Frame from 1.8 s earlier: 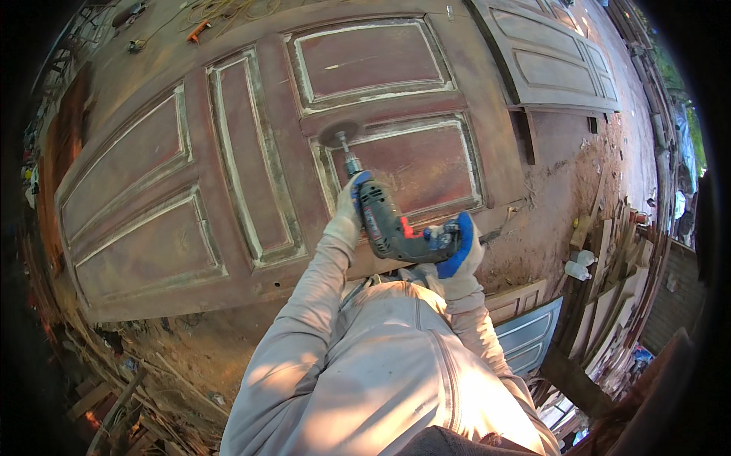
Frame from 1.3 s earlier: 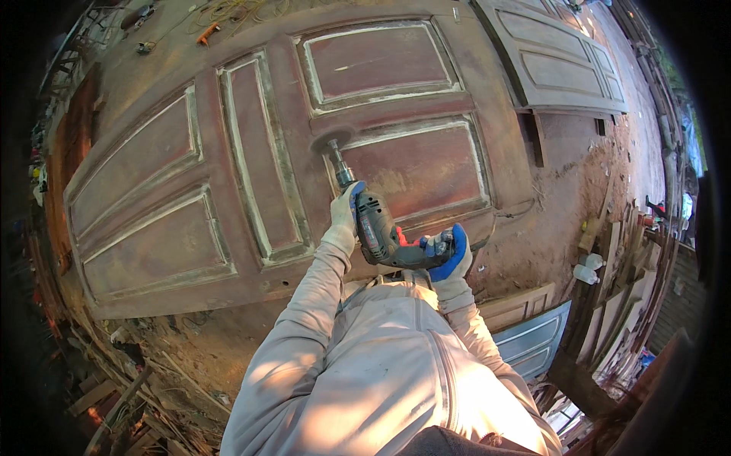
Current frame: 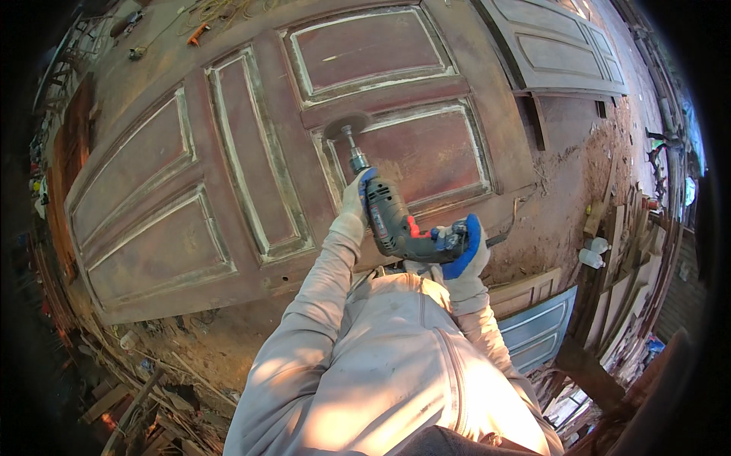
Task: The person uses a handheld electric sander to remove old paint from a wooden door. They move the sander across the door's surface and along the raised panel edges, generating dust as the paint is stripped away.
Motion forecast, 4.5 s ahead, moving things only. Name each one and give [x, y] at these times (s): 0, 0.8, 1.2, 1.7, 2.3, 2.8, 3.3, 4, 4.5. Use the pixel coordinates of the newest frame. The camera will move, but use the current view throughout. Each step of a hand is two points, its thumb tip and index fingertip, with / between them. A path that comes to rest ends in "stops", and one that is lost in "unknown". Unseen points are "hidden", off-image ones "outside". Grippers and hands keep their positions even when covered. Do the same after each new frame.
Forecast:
gray electric drill with sanding disc: [389, 218] [418, 204] [427, 201] [414, 205] [469, 185] [472, 183] [489, 176] [483, 179] [460, 183]
left hand: [368, 169]/[373, 174] [400, 158]/[405, 164] [411, 156]/[415, 163] [392, 162]/[399, 167] [454, 144]/[455, 151] [452, 141]/[455, 149] [473, 134]/[476, 142] [468, 140]/[472, 145] [440, 141]/[444, 149]
right hand: [475, 219]/[460, 231] [503, 208]/[488, 219] [513, 206]/[500, 217] [500, 206]/[489, 219] [547, 193]/[536, 204] [548, 185]/[539, 196] [563, 181]/[553, 189] [550, 193]/[542, 198] [529, 193]/[520, 201]

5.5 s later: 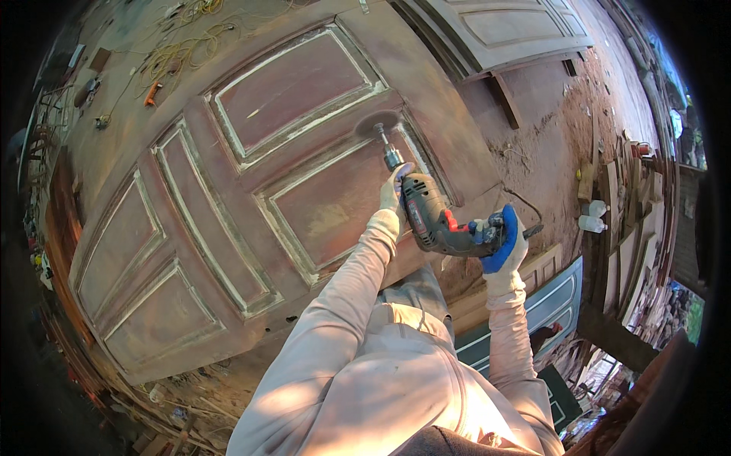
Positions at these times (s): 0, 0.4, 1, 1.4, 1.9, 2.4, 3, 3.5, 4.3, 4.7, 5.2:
gray electric drill with sanding disc: [426, 211] [363, 245] [406, 221] [433, 204] [438, 199] [439, 198] [411, 212] [378, 231] [333, 259] [380, 251] [404, 267]
left hand: [405, 165]/[410, 171] [336, 204]/[344, 207] [384, 171]/[388, 179] [411, 157]/[418, 164] [416, 151]/[424, 159] [414, 150]/[422, 157] [387, 165]/[394, 171] [358, 183]/[366, 188] [310, 214]/[320, 217] [373, 198]/[376, 203] [415, 218]/[418, 218]
right hand: [508, 210]/[497, 224] [436, 236]/[428, 250] [482, 218]/[473, 230] [515, 198]/[505, 209] [522, 187]/[509, 197] [523, 177]/[512, 189] [496, 192]/[484, 205] [462, 212]/[451, 224] [403, 241]/[396, 259] [460, 276]/[445, 282] [457, 339]/[473, 328]

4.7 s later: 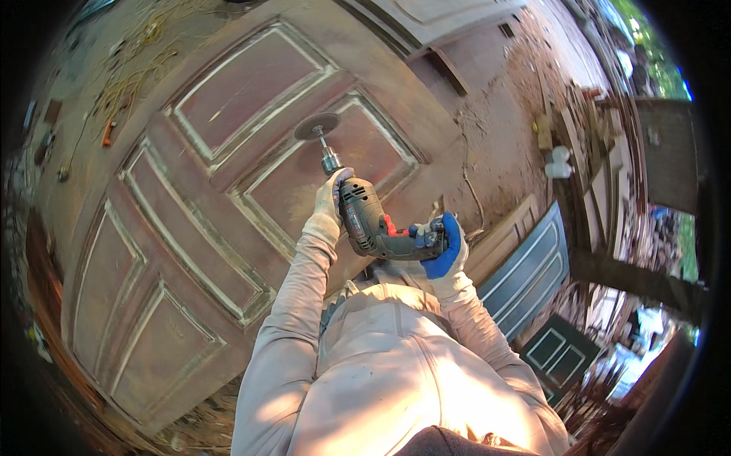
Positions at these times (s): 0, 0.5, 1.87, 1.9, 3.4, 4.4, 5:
gray electric drill with sanding disc: [363, 215] [390, 231] [379, 232] [378, 229] [347, 199] [329, 163] [366, 217]
left hand: [345, 170]/[348, 175] [389, 181]/[392, 182] [396, 189]/[392, 197] [395, 186]/[392, 195] [362, 157]/[364, 163] [343, 123]/[340, 134] [383, 174]/[379, 181]
right hand: [448, 217]/[435, 226] [464, 282]/[476, 264] [404, 292]/[409, 284] [402, 291]/[408, 282] [374, 259]/[379, 245] [353, 221]/[353, 222] [390, 284]/[396, 273]

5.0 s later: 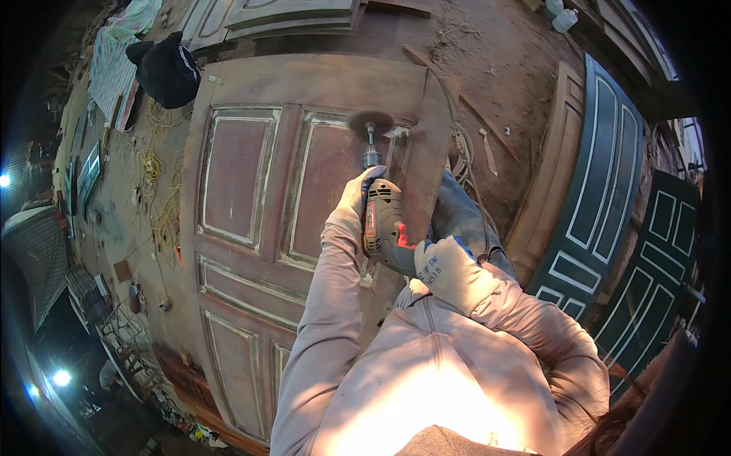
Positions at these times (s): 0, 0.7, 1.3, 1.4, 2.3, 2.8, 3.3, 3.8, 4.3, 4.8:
gray electric drill with sanding disc: [383, 219] [339, 200] [390, 223] [388, 221] [365, 213] [370, 218] [367, 217] [353, 211] [361, 215] [367, 215]
left hand: [378, 167]/[383, 172] [335, 152]/[340, 160] [389, 170]/[396, 173] [386, 169]/[393, 175] [356, 166]/[364, 176] [370, 168]/[376, 175] [364, 167]/[370, 173] [352, 162]/[356, 171] [359, 164]/[365, 171] [368, 162]/[370, 173]
right hand: [432, 271]/[433, 257] [385, 243]/[386, 237] [427, 275]/[432, 265] [424, 271]/[428, 261] [402, 259]/[402, 244] [406, 269]/[407, 251] [401, 268]/[402, 251] [382, 265]/[383, 257] [391, 268]/[392, 261] [395, 266]/[396, 263]

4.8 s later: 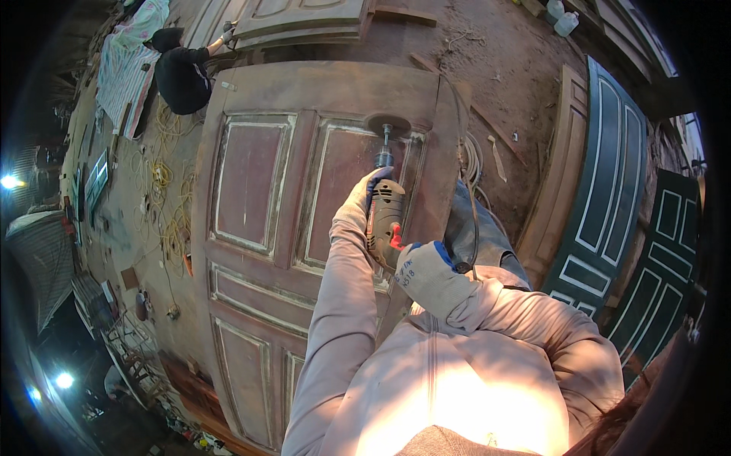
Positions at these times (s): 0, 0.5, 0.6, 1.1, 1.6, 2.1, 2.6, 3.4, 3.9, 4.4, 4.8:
gray electric drill with sanding disc: [385, 219] [393, 220] [390, 217] [346, 206] [403, 219] [381, 210] [358, 209] [371, 213] [339, 205] [350, 208] [342, 199]
left hand: [384, 167]/[387, 178] [392, 169]/[393, 182] [388, 167]/[390, 180] [342, 157]/[346, 170] [391, 169]/[401, 180] [376, 161]/[383, 170] [357, 160]/[361, 169] [371, 163]/[374, 178] [338, 157]/[343, 170] [348, 161]/[350, 172] [335, 154]/[342, 167]
right hand: [414, 270]/[414, 266] [428, 272]/[428, 262] [426, 270]/[424, 258] [385, 253]/[384, 250] [450, 265]/[442, 240] [404, 259]/[399, 242] [364, 256]/[374, 250] [389, 265]/[387, 255] [358, 254]/[352, 237] [362, 260]/[357, 239] [360, 242]/[366, 232]

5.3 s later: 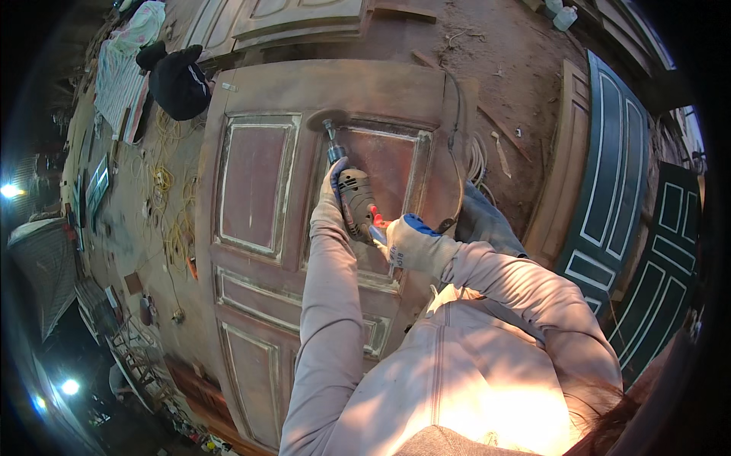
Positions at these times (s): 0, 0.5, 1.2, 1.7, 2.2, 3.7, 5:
gray electric drill with sanding disc: [358, 203] [403, 216] [416, 220] [375, 212] [390, 213] [475, 74] [431, 136]
left hand: [340, 159]/[348, 166] [392, 168]/[401, 183] [409, 172]/[416, 185] [370, 162]/[376, 175] [382, 165]/[390, 177] [436, 99]/[439, 91] [383, 132]/[392, 130]
right hand: [380, 250]/[398, 241] [421, 266]/[436, 260] [433, 270]/[439, 261] [397, 266]/[400, 257] [414, 261]/[413, 249] outside/[437, 6] [463, 72]/[468, 79]

